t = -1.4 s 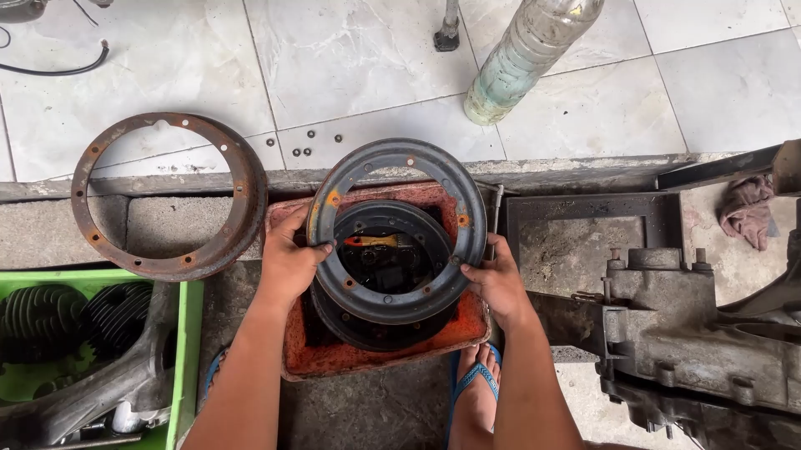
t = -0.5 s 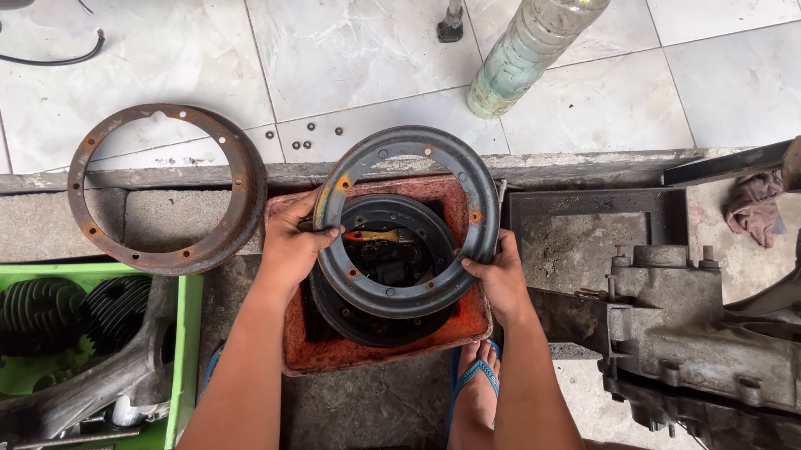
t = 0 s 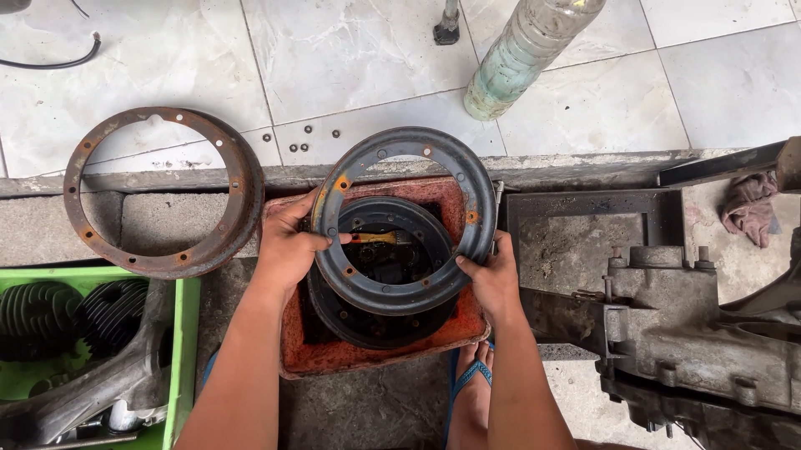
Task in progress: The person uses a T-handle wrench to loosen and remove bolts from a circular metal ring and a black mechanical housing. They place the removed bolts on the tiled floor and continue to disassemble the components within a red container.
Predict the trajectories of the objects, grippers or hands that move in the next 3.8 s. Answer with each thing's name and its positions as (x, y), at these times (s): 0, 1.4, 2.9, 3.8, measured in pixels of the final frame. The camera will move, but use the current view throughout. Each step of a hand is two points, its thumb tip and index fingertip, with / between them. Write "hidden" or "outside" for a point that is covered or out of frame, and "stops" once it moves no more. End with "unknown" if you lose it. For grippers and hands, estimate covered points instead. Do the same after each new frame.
dark gray metal ring with orange rust spots: (404, 221) (396, 221) (403, 225) (413, 203)
left hand: (334, 243)/(329, 185) (320, 236)/(316, 183) (312, 207)/(329, 201) (331, 186)/(337, 167)
right hand: (458, 259)/(478, 235) (446, 264)/(457, 244) (464, 258)/(470, 249) (458, 240)/(471, 240)

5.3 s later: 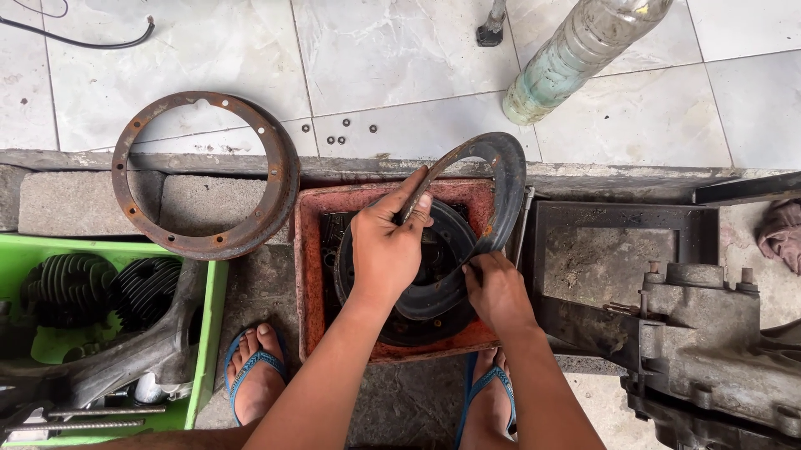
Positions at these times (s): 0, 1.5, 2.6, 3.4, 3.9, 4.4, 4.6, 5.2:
dark gray metal ring with orange rust spots: (453, 225) (453, 222) (422, 218) (402, 211) (375, 170) (365, 166) stops
steel T-handle wrench: (523, 228) (523, 228) (528, 233) (558, 233) (576, 229) (549, 189) (542, 238) (497, 240)
left hand: (425, 197)/(424, 170) (421, 189)/(420, 163) (378, 188)/(379, 162) (356, 181)/(357, 156) (308, 159)/(307, 133) (310, 155)/(299, 130) (312, 154)/(302, 132) (297, 147)/(301, 125)
right hand: (465, 268)/(471, 263) (456, 268)/(467, 261) (529, 266)/(536, 259) (545, 242)/(542, 257) (572, 215)/(546, 221) (567, 235)/(573, 179) (588, 277)/(567, 242) (577, 286)/(540, 246)

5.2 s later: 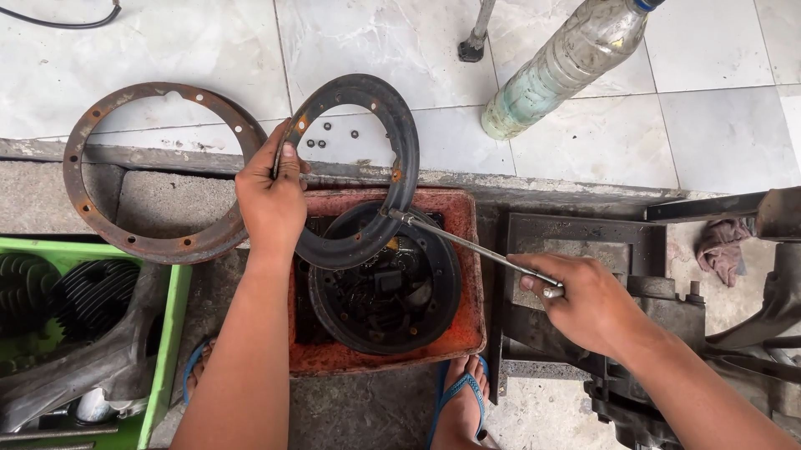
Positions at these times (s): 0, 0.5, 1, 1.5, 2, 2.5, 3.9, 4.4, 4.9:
steel T-handle wrench: (482, 251) (481, 249) (480, 247) (479, 247) (479, 247) (469, 245) (493, 211) (494, 223) (492, 220)
left hand: (281, 149)/(286, 127) (281, 145)/(287, 122) (278, 142)/(284, 121) (277, 143)/(284, 122) (285, 137)/(293, 116) (275, 134)/(283, 116) stops
right hand: (553, 297)/(520, 258) (534, 283)/(514, 264) (534, 274)/(516, 260) (535, 272)/(515, 259) (526, 272)/(508, 258) (522, 280)/(499, 268) (571, 224)/(546, 204) (575, 255)/(584, 167) (582, 224)/(559, 212)

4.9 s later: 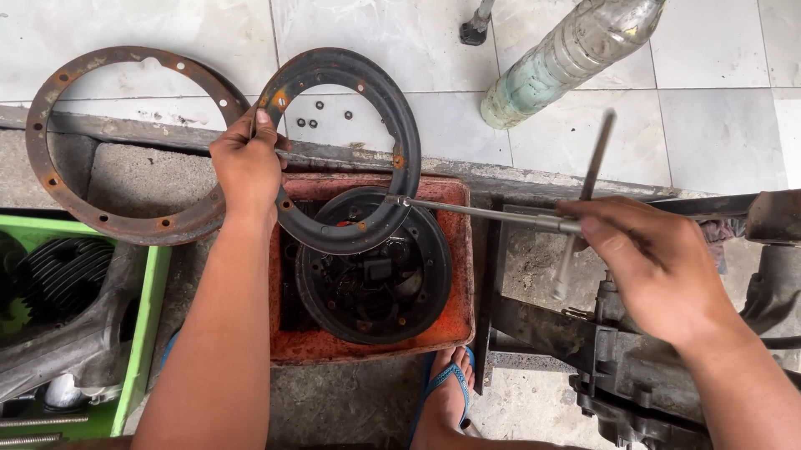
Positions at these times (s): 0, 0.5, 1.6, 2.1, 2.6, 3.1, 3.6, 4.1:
right hand: (589, 221)/(564, 207) (596, 243)/(560, 259) (589, 229)/(568, 206) (550, 246)/(554, 212) (553, 240)/(570, 172) (565, 267)/(587, 146) (567, 220)/(550, 172) (564, 259)/(590, 130)

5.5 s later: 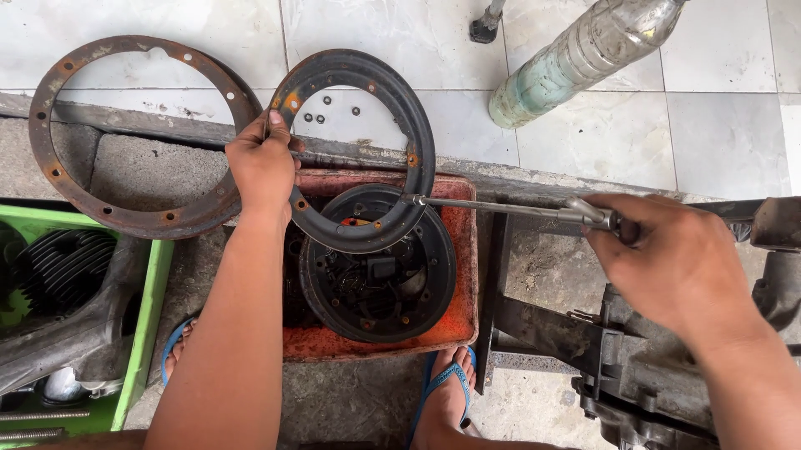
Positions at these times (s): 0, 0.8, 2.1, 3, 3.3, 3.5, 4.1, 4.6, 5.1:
dark gray metal ring with orange rust spots: (352, 150) (355, 151) (367, 157) stops
steel T-handle wrench: (513, 210) (516, 212) (529, 223) (525, 233) (526, 228) (527, 228) (526, 216) stops
left hand: (275, 113)/(292, 108) (276, 117)/(292, 113) (294, 120)/(308, 111) (293, 120)/(308, 116) (293, 120)/(310, 116) (296, 121)/(308, 112) (295, 121)/(307, 115) stops
right hand: (597, 232)/(589, 196) (599, 229)/(566, 240) (622, 252)/(579, 254) (604, 267)/(603, 257) (602, 259)/(603, 248) (583, 259)/(587, 240) (638, 245)/(595, 214) (620, 233)/(573, 224) (593, 276)/(658, 133)

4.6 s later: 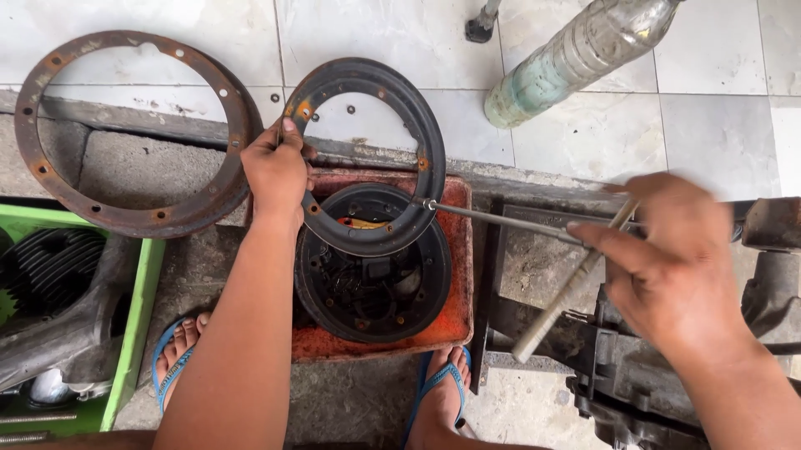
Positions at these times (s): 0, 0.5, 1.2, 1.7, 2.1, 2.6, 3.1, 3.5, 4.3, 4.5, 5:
steel T-handle wrench: (523, 224) (525, 219) (528, 212) (521, 201) (528, 202) (529, 210) (527, 210) (525, 223) (524, 217) (529, 227) (540, 216)
left hand: (288, 122)/(300, 117) (288, 121)/(305, 120) (290, 119)/(307, 117) (290, 121)/(306, 117) (292, 121)/(307, 120) (290, 122)/(306, 120) (290, 120)/(306, 120) (297, 126)/(310, 122) (301, 127)/(310, 119) (302, 128)/(315, 124) (298, 129)/(312, 126)
right hand: (617, 233)/(570, 225) (590, 276)/(655, 134) (602, 239)/(647, 165) (630, 219)/(583, 178) (622, 253)/(655, 136) (622, 238)/(589, 204) (613, 238)/(638, 170) (610, 235)/(586, 212) (617, 272)/(569, 212) (580, 262)/(656, 139) (636, 217)/(624, 246)

